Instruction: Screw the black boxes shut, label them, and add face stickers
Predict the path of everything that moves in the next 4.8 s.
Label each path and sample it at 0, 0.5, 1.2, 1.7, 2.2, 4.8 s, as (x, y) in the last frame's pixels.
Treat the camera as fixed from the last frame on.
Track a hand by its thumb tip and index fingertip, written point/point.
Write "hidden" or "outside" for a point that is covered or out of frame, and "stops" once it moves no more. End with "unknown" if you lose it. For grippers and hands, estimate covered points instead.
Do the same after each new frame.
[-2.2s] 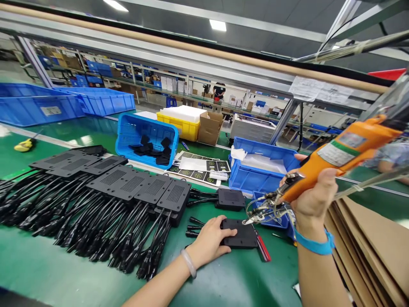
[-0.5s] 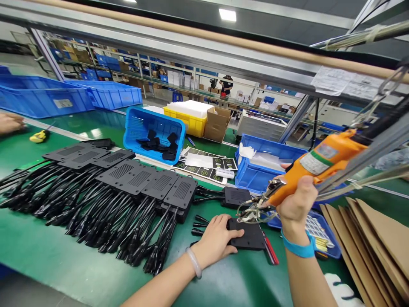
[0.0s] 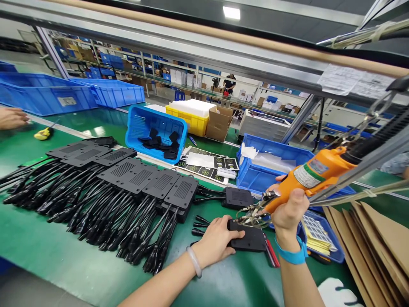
orange electric screwdriver: (307, 177) (319, 179) (341, 183) (328, 206) (349, 159) hidden
black box with cables: (247, 236) (246, 233) (247, 233) (246, 233) (247, 235) (242, 196)
left hand: (233, 256)/(244, 233) (239, 254)/(245, 232) (239, 253)/(243, 232) (240, 254)/(245, 231) (240, 252)/(247, 232) (234, 212)/(241, 202)

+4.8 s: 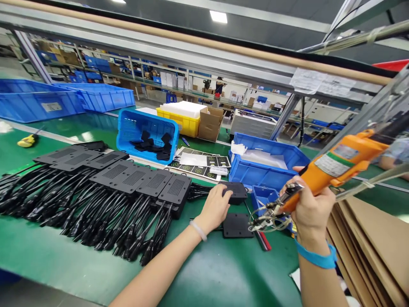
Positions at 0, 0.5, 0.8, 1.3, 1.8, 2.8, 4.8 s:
orange electric screwdriver: hidden (308, 184) (305, 190) (317, 163) (293, 172) (279, 167) hidden
left hand: (226, 205)/(232, 195) (229, 243)/(234, 222) (229, 242)/(234, 222) (227, 243)/(234, 224) (227, 244)/(234, 224) (229, 244)/(235, 224) (231, 244)/(237, 223)

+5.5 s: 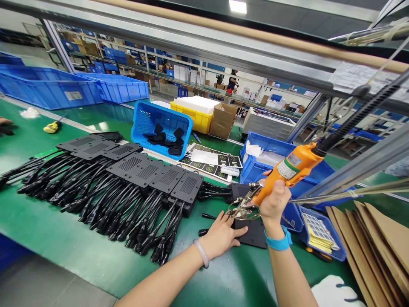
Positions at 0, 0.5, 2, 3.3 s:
orange electric screwdriver: (286, 171) hidden outside (289, 143)
black box with cables: (250, 233) (250, 232) (247, 192) hidden
stack of black boxes with cables: (238, 199) (238, 199) (238, 199) (243, 267)
left hand: (240, 247)/(249, 228) (242, 246)/(246, 229) (243, 198)/(241, 178) (232, 298)/(251, 242)

